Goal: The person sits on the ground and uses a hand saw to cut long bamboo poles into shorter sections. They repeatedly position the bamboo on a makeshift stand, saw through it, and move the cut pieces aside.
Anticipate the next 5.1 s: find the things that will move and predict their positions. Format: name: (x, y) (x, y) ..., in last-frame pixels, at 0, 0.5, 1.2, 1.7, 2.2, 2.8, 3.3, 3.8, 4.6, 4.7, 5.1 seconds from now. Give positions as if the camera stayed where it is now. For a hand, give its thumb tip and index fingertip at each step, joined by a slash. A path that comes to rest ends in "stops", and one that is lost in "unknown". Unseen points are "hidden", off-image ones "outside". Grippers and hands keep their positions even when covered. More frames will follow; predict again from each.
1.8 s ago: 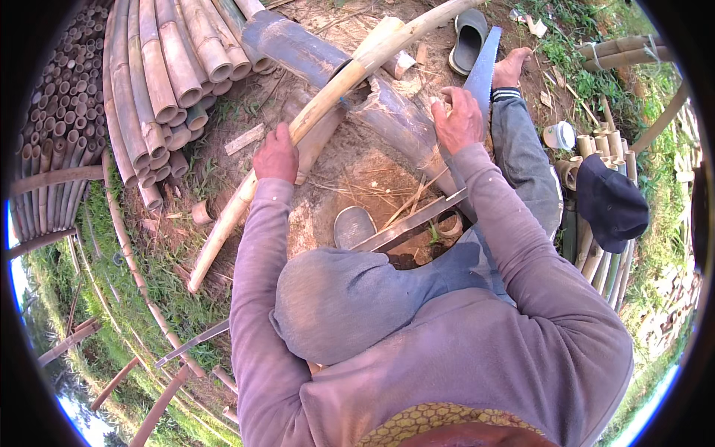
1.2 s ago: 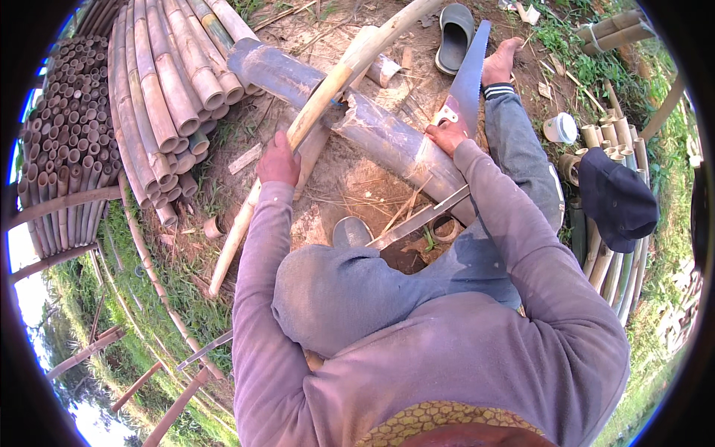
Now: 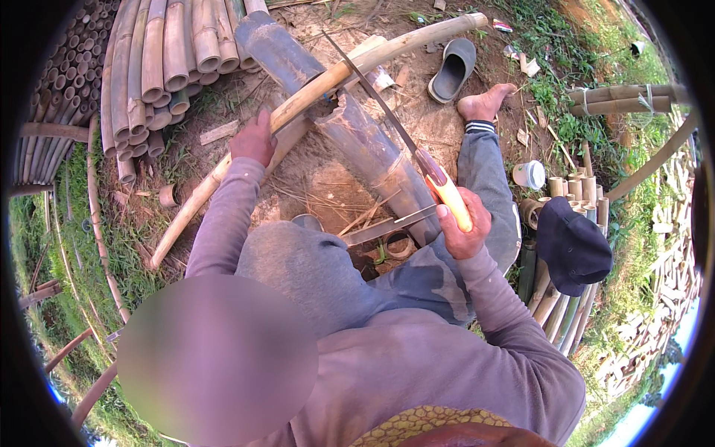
hand saw with orange handle: (411, 145) (387, 109) (422, 170) (382, 103) (379, 103) (417, 165) (420, 160) (421, 170) (361, 91) (369, 91) (419, 165)
bamboo pole with blue band: (280, 121) (282, 118) (282, 118) (283, 114) (279, 118) (289, 113) (290, 113) (288, 113) (288, 116) (295, 110) (291, 111)
thin yellowish bamboo measuring stick: (232, 160) (228, 163) (226, 167) (225, 166) (290, 215) stops
left hand: (273, 139)/(264, 118) (274, 136)/(264, 116) (273, 136)/(264, 114) (275, 135)/(265, 116) (284, 142)/(272, 120) (286, 127)/(277, 109) (284, 126)/(276, 103) (286, 127)/(277, 113) (297, 125)/(284, 107) (302, 121)/(288, 107) (300, 119)/(286, 108)
right hand: (440, 207)/(452, 190) (422, 171)/(428, 160) (444, 221)/(451, 208) (406, 156)/(417, 149) (409, 155)/(421, 139) (441, 225)/(453, 200) (441, 211)/(451, 186) (443, 219)/(452, 193) (390, 159)/(405, 118) (390, 151)/(407, 114) (444, 230)/(460, 196)

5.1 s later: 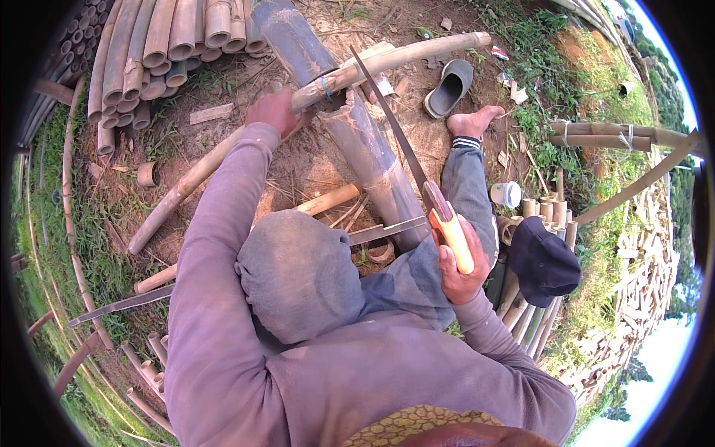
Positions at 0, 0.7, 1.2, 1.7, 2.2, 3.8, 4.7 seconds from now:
hand saw with orange handle: (420, 174) (378, 82) (394, 117) (407, 138) (413, 143) (416, 148) (368, 59)
right hand: (439, 237)/(457, 208) (401, 136)/(417, 109) (417, 169)/(432, 142) (425, 190)/(439, 163) (432, 197)/(449, 169) (438, 204)/(452, 177) (392, 105)/(404, 80)

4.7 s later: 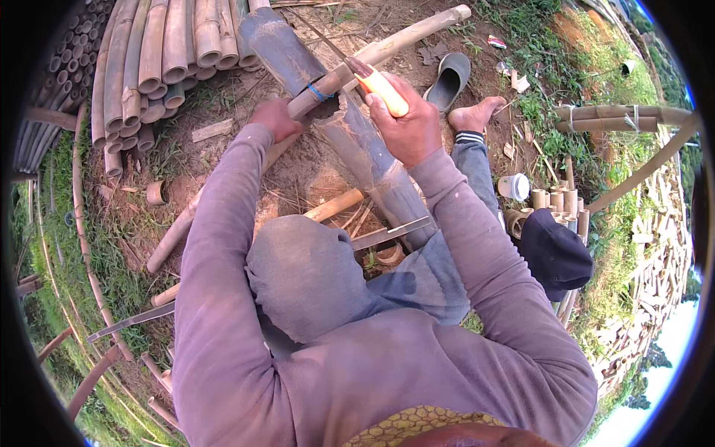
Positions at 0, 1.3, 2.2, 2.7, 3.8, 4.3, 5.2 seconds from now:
hand saw with orange handle: (350, 64) (381, 105) (356, 69) (365, 77) (371, 95) (396, 98) (422, 99)
bamboo pole with blue band: (293, 110) (290, 106) (293, 106) (292, 107) (287, 107) (275, 125) (260, 129)
left hand: (299, 129)/(290, 112) (300, 121)/(282, 107) (300, 123)/(290, 107) (299, 124)/(290, 113) (290, 123)/(285, 123) (289, 125)/(286, 121) (280, 134)/(278, 131)
right hand: (379, 107)/(389, 80) (410, 159)/(422, 130) (384, 112)/(396, 87) (394, 121)/(403, 98) (403, 141)/(413, 118) (418, 146)/(436, 126) (366, 98)/(387, 92)

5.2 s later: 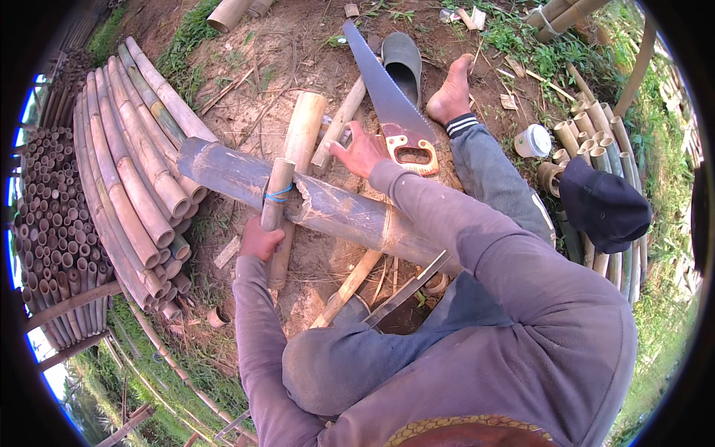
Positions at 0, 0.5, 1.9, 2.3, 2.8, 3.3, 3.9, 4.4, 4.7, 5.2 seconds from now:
bamboo pole with blue band: (266, 229) (264, 219) (672, 261) (641, 361) (634, 333) (634, 333) hidden hidden hidden hidden
short bamboo offcut: (341, 121) (376, 149) hidden hidden hidden hidden hidden hidden hidden hidden
long flat metal strip: (372, 320) (372, 320) (372, 320) (372, 320) (372, 320) (372, 320) (261, 361) (284, 365) (273, 356) (272, 352)
left hand: (280, 233)/(278, 230) (281, 222)/(276, 216) (602, 320)/(648, 223) (228, 240)/(211, 211) (257, 281)/(236, 256) (279, 318)/(285, 307) (248, 309)/(254, 299) (282, 324)/(287, 315) (268, 319)/(272, 309) (272, 325)/(272, 314)
right hand: (332, 154)/(350, 130) (371, 158)/(357, 163) (633, 301)/(653, 293) (606, 298)/(619, 291) (598, 267)/(609, 262) (517, 281)/(527, 260) (516, 266)/(533, 242) (492, 267)/(503, 244) (482, 274)/(490, 250) (483, 271)/(489, 250)

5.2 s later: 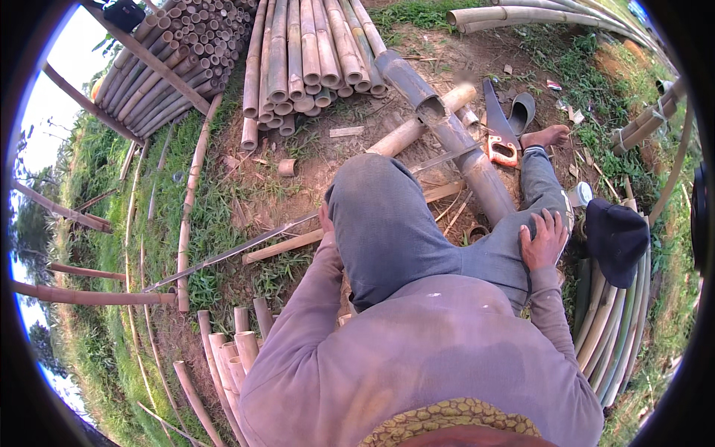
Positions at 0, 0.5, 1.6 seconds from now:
left hand: (337, 193)/(336, 194) (326, 199)/(323, 199) (272, 101)/(275, 127)
right hand: (525, 230)/(534, 216) (520, 213)/(528, 199) (529, 213)/(538, 204)

